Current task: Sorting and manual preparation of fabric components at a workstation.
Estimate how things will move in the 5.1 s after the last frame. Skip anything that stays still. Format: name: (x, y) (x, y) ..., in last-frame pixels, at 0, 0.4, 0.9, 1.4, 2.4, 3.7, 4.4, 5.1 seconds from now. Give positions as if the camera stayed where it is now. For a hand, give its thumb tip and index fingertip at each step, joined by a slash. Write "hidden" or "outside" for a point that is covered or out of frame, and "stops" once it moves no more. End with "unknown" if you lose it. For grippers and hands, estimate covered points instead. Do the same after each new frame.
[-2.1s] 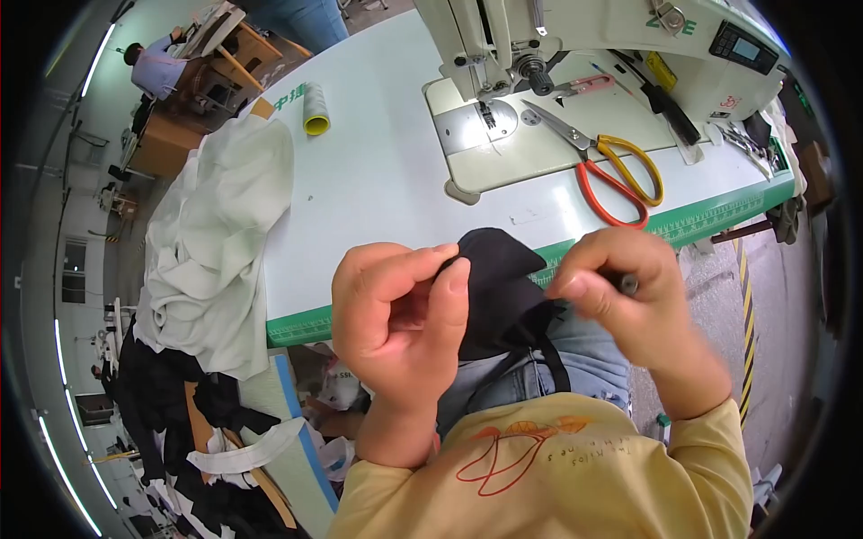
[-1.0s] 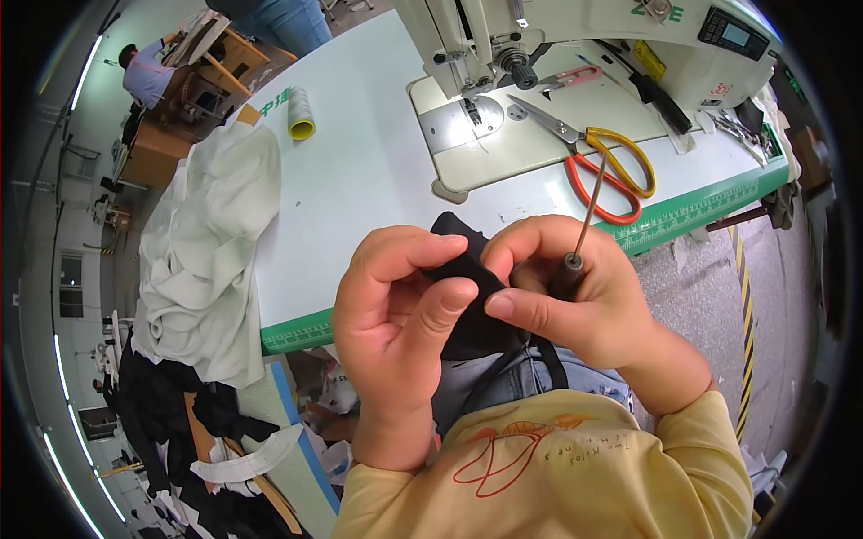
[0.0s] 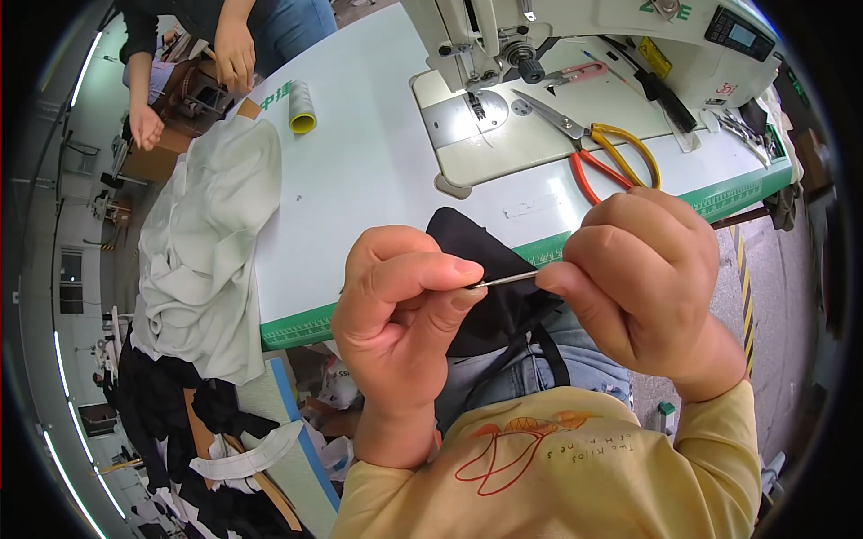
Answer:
long black fabric piece: (495, 294) (495, 293) (490, 294) (492, 296) (489, 303) (480, 310) (483, 305) (486, 300)
awl with dark handle: (533, 275) (531, 274) (527, 271) (513, 264) (511, 278) (527, 286) (517, 264) (505, 265)
right hand: (555, 276)/(594, 263) (555, 272)/(594, 262) (559, 274)/(597, 263) (519, 270)/(554, 272) (515, 275)/(536, 305) (491, 287)/(502, 278) (531, 269)/(559, 271) (509, 275)/(533, 287)

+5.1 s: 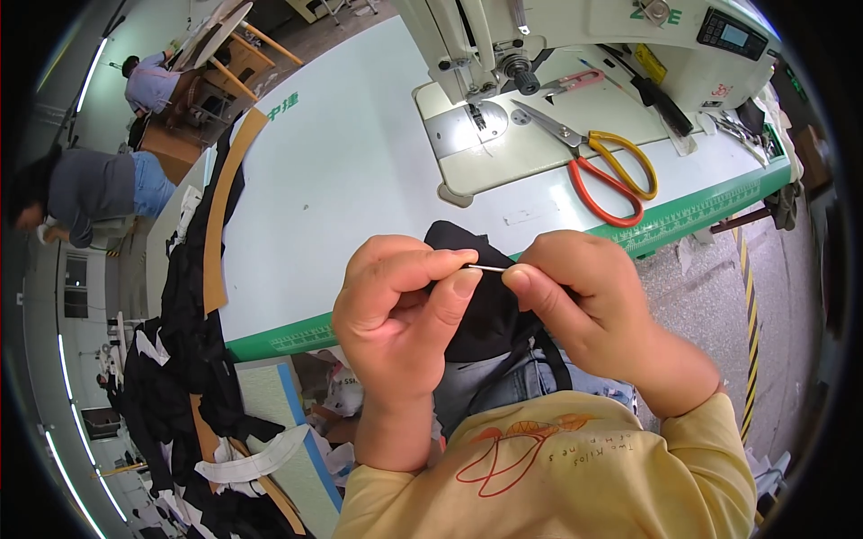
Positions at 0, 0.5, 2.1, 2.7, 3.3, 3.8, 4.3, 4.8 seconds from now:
long black fabric piece: (483, 303) (475, 304) (284, 210) (349, 222) (402, 227) (444, 237) (440, 234) (408, 252)
awl with dark handle: (502, 269) (498, 260) hidden (542, 270) (529, 240) (520, 312) (519, 271) (523, 264)
left hand: (470, 273)/(458, 261) (454, 266)/(446, 259) (67, 108)/(96, 85) (152, 229)/(168, 211) (383, 282)/(388, 310) (480, 329)/(444, 310) (476, 305)/(445, 262) (431, 295)/(427, 271)
right hand: (505, 279)/(529, 291) (500, 275)/(520, 293) (460, 273)/(444, 249) (542, 169)/(524, 206) (518, 166)/(496, 185) (506, 185)/(488, 193) (482, 221)/(458, 232) (463, 264)/(465, 238)

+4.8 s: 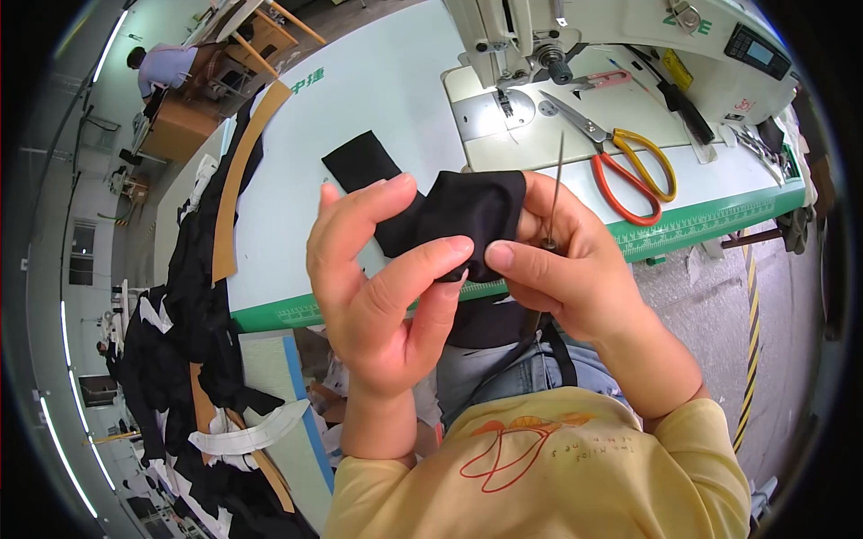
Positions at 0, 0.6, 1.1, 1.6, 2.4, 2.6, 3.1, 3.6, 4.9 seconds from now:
long black fabric piece: (438, 222) (450, 229) (464, 237) (459, 211) (342, 267) (416, 299) (393, 232) (391, 206) (393, 229)
awl with dark handle: (549, 245) hidden hidden hidden hidden hidden (552, 327) hidden (535, 267)
left hand: (458, 268)/(457, 241) (427, 260)/(422, 240) (428, 245)/(402, 249) (413, 225)/(394, 225) (405, 258)/(387, 263) (440, 282)/(407, 254) (469, 266)/(442, 253) (481, 279)/(459, 231) (475, 277)/(456, 262)
right hand: (492, 240)/(493, 215) (501, 208)/(484, 189) (522, 186)/(528, 128) (505, 134)/(500, 115) (463, 252)/(455, 230) (450, 283)/(447, 267) (485, 298)/(486, 257) (487, 280)/(478, 264) (541, 272)/(560, 249)

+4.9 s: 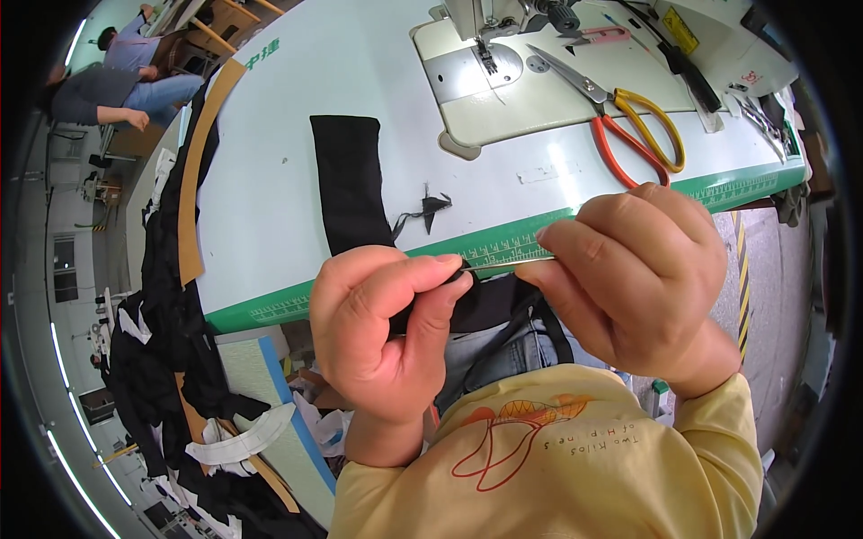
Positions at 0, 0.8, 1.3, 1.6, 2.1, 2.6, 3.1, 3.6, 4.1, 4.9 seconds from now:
long black fabric piece: (357, 222) (357, 223) (361, 219) (365, 219) (369, 215) (367, 210) stops
awl with dark handle: (539, 260) (544, 248) (530, 249) (523, 259) (517, 268) (519, 289) (518, 270) (518, 269) (522, 272) (515, 277)
left hand: (464, 273)/(440, 260) (464, 266)/(456, 248) (477, 267)/(467, 248) (479, 271)/(469, 251) (483, 269)/(471, 250) (505, 287)/(478, 269) (473, 289)/(448, 265) (472, 280)/(448, 264) (476, 280)/(452, 264) (484, 282)/(459, 265)
right hand: (546, 265)/(571, 238) (577, 248)/(599, 216) (557, 253)/(571, 232) (546, 261)/(556, 245) (535, 269)/(551, 261) (526, 311)/(527, 314) (537, 275)/(545, 261) (544, 269)/(554, 255) (547, 273)/(560, 255) (528, 279)/(545, 268)

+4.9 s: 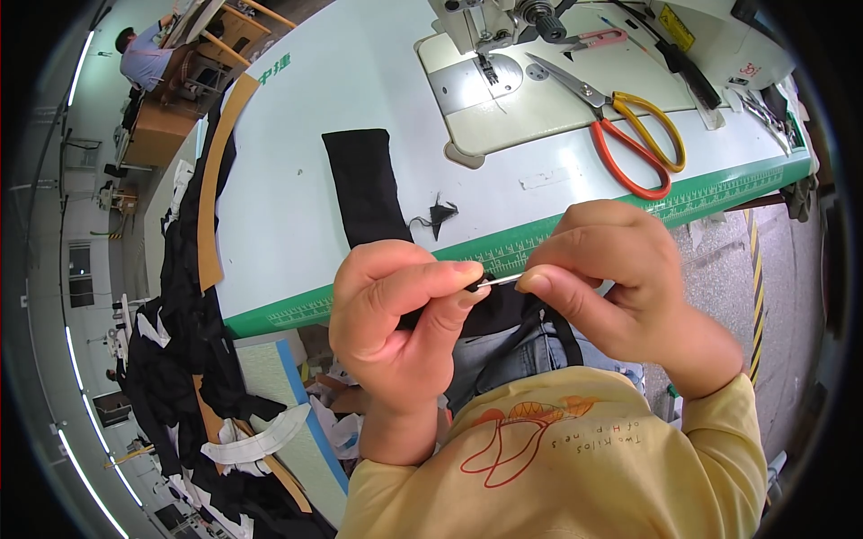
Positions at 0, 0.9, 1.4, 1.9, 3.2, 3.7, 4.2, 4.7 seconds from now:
long black fabric piece: (372, 218) (377, 217) (379, 213) (414, 241) (369, 224) stops
awl with dark handle: (514, 279) (515, 284) (572, 267) (565, 276) (533, 274) (511, 283) (518, 282) (533, 281)
left hand: (482, 283)/(459, 268) (494, 295)/(472, 280) (472, 273)/(450, 265) (489, 282)/(444, 234) (465, 295)/(437, 279) (470, 304)/(437, 289) (468, 302)/(441, 288) (477, 301)/(441, 289)
right hand: (526, 281)/(542, 270) (523, 293)/(543, 288) (517, 287)/(533, 288) (490, 290)/(504, 276) (513, 281)/(534, 269) (529, 280)/(553, 272) (528, 285)/(559, 267) (547, 280)/(574, 266)

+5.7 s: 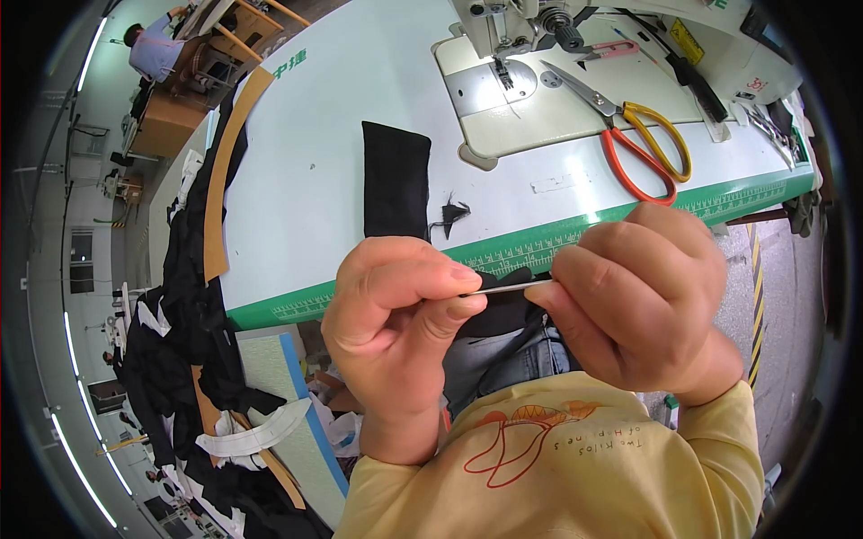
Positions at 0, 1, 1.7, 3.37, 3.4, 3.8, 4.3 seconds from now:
long black fabric piece: (398, 216) (473, 299) (474, 272) (480, 213) (481, 217) (495, 214) (464, 225)
awl with dark handle: (537, 283) (583, 262) (652, 90) (676, 86) stops
scissors with red and yellow handles: (618, 116) (618, 116) (619, 117) (637, 90) stops
left hand: (490, 296)/(460, 283) (396, 265)/(442, 238) (443, 222)/(431, 220) (278, 234)/(282, 222) (283, 230)/(283, 217) (352, 289)/(329, 258) (264, 281)/(273, 266)
right hand: (549, 285)/(578, 267) (509, 285)/(522, 275) (659, 106)/(654, 84) (678, 158)/(673, 168) (667, 159)/(665, 171) (680, 157)/(681, 151) (697, 148)/(682, 139)

